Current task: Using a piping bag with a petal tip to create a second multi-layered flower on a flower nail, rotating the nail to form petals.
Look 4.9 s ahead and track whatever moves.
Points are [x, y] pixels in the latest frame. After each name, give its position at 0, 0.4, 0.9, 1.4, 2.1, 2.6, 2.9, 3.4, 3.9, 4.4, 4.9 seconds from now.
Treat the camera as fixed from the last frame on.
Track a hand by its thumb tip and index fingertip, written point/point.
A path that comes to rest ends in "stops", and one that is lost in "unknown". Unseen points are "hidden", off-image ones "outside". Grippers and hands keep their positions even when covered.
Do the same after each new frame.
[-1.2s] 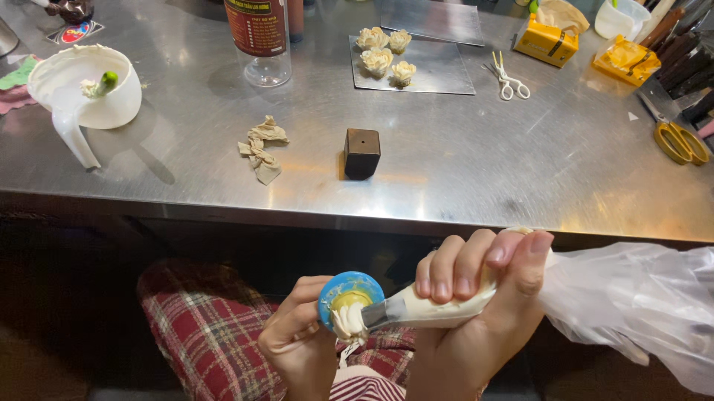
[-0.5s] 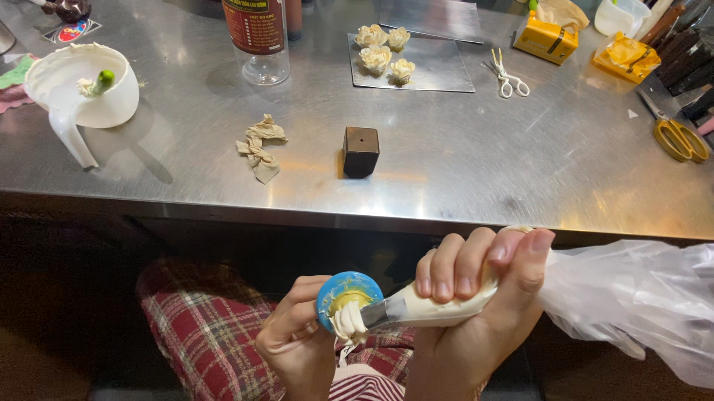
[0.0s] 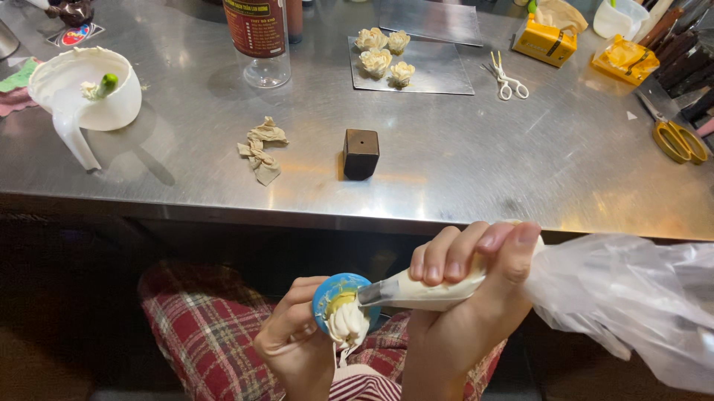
piping bag of white cream with metal petal tip: [515, 274] [524, 274] [503, 263] [513, 275] [517, 276] [515, 269] [519, 273] [530, 282] [532, 283] [518, 268] [525, 279]
blue flower nail with piped cream flower: [345, 305] [337, 285] [348, 301] stops
left hand: [351, 307]/[337, 318] [335, 293]/[337, 283] [353, 302]/[347, 308] stops
right hand: [536, 232]/[483, 252] [541, 233]/[491, 248] [519, 220]/[473, 239] [535, 233]/[482, 254] [541, 236]/[486, 256] [539, 230]/[486, 246] [542, 234]/[487, 251] [554, 242]/[495, 259] [557, 244]/[498, 260] [543, 228]/[488, 248] [551, 241]/[494, 255]

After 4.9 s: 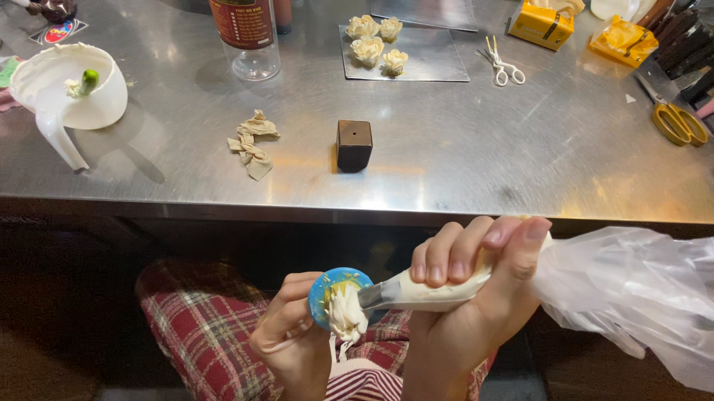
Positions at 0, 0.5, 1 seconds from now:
right hand: [544, 229]/[486, 245] [556, 238]/[495, 253] [554, 228]/[496, 247]

